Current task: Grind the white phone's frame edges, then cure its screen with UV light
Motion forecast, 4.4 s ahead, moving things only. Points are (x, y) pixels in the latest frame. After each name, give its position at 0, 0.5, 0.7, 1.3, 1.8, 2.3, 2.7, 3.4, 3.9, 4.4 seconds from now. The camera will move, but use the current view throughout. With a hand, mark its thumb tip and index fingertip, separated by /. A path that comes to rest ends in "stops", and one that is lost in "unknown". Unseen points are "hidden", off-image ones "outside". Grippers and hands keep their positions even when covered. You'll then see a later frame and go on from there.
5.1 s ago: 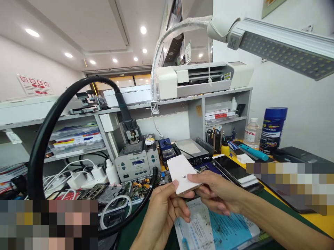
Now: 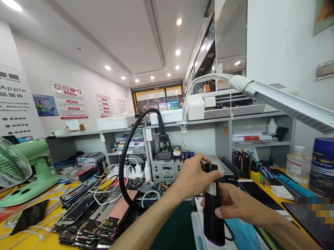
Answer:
white smartphone: (206, 228) (206, 228) (206, 228) (215, 224) (213, 220) (207, 215) (207, 216) (213, 223) stops
black UV flashlight: (213, 204) (217, 185) (219, 180) (224, 178) (219, 174) (204, 167) (203, 167) (200, 166) (198, 170) (197, 172)
left hand: (224, 173)/(211, 165) (227, 168)/(214, 159) (197, 171)/(194, 171) (201, 197)/(200, 197) (200, 195)/(200, 193) (200, 198)/(198, 192) (199, 198)/(199, 193) (200, 207)/(199, 204) (204, 210)/(199, 211) (204, 209)/(199, 211)
right hand: (213, 211)/(206, 198) (213, 191)/(218, 188) (213, 183)/(212, 178) (213, 179)/(215, 178) (207, 171)/(209, 173) (195, 170)/(199, 167) (195, 169)/(197, 168) (195, 169)/(197, 167) (189, 167)/(192, 167) (188, 170)/(190, 168)

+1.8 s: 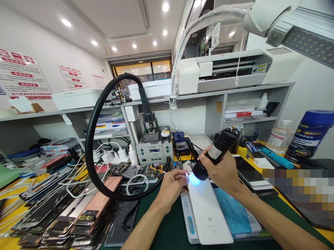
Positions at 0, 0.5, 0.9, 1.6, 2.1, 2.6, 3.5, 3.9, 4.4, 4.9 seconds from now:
white smartphone: (207, 208) (201, 204) (200, 203) (205, 207) (206, 208) (206, 207) (205, 206) (200, 204) (200, 203) (220, 216)
black UV flashlight: (214, 154) (196, 148) (196, 148) (193, 147) (189, 151) (187, 153) (187, 153) (189, 151) (198, 142) (206, 138)
left hand: (190, 176)/(190, 174) (191, 181)/(189, 174) (189, 180)/(189, 174) (190, 188)/(188, 184) (194, 190)/(188, 191) (194, 190)/(188, 192) (191, 191)/(184, 191) (185, 186)/(179, 188) (194, 173)/(191, 175) (218, 185)/(211, 180)
right hand: (199, 152)/(202, 154) (186, 152)/(190, 149) (186, 152)/(189, 150) (186, 150)/(189, 148) (178, 149)/(182, 148) (178, 152)/(180, 150) (177, 152)/(180, 150) (180, 149)/(182, 147) (188, 139)/(192, 139) (194, 135)/(200, 138)

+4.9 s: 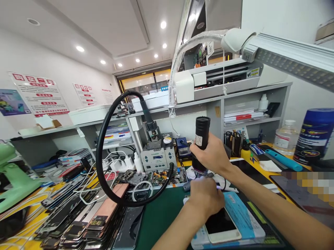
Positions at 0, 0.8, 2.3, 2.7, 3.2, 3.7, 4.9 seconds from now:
white smartphone: (219, 219) (212, 211) stops
black UV flashlight: (201, 143) (201, 161) (200, 169) (199, 172) (202, 170) (201, 164) (205, 158)
left hand: (219, 189)/(213, 185) (188, 182)/(193, 183) (194, 188)/(194, 187) (192, 189)/(194, 186) (194, 188)/(195, 186) (195, 187)/(194, 184) (192, 189)/(193, 185)
right hand: (190, 141)/(195, 143) (192, 159)/(194, 155) (194, 173)/(196, 171) (193, 177)/(196, 174) (196, 175)/(201, 172) (197, 168)/(201, 165) (199, 160)/(203, 158)

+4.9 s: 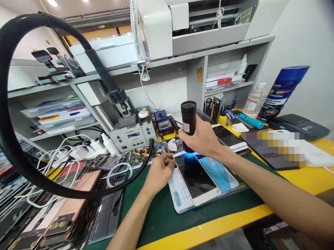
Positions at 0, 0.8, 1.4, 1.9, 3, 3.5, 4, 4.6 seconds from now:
black UV flashlight: (188, 127) (182, 135) (179, 132) (178, 134) (184, 142) (184, 146) (190, 142) (194, 139)
left hand: (175, 161)/(176, 156) (174, 162)/(177, 157) (175, 162)/(177, 164) (172, 165)/(178, 159) unknown
right hand: (182, 130)/(187, 127) (174, 139)/(179, 135) (171, 135)/(174, 132) (170, 138)/(174, 135) (175, 151)/(179, 146) (176, 156)/(183, 152) (182, 154)/(192, 149) (187, 150)/(198, 145)

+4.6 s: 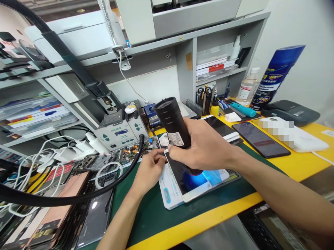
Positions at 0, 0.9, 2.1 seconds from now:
black UV flashlight: (178, 134) (171, 142) (176, 127)
left hand: (164, 159)/(166, 161) (164, 160)/(169, 155) (169, 154)/(168, 152)
right hand: (172, 147)/(182, 141) (162, 153)/(169, 148) (165, 125)/(169, 124)

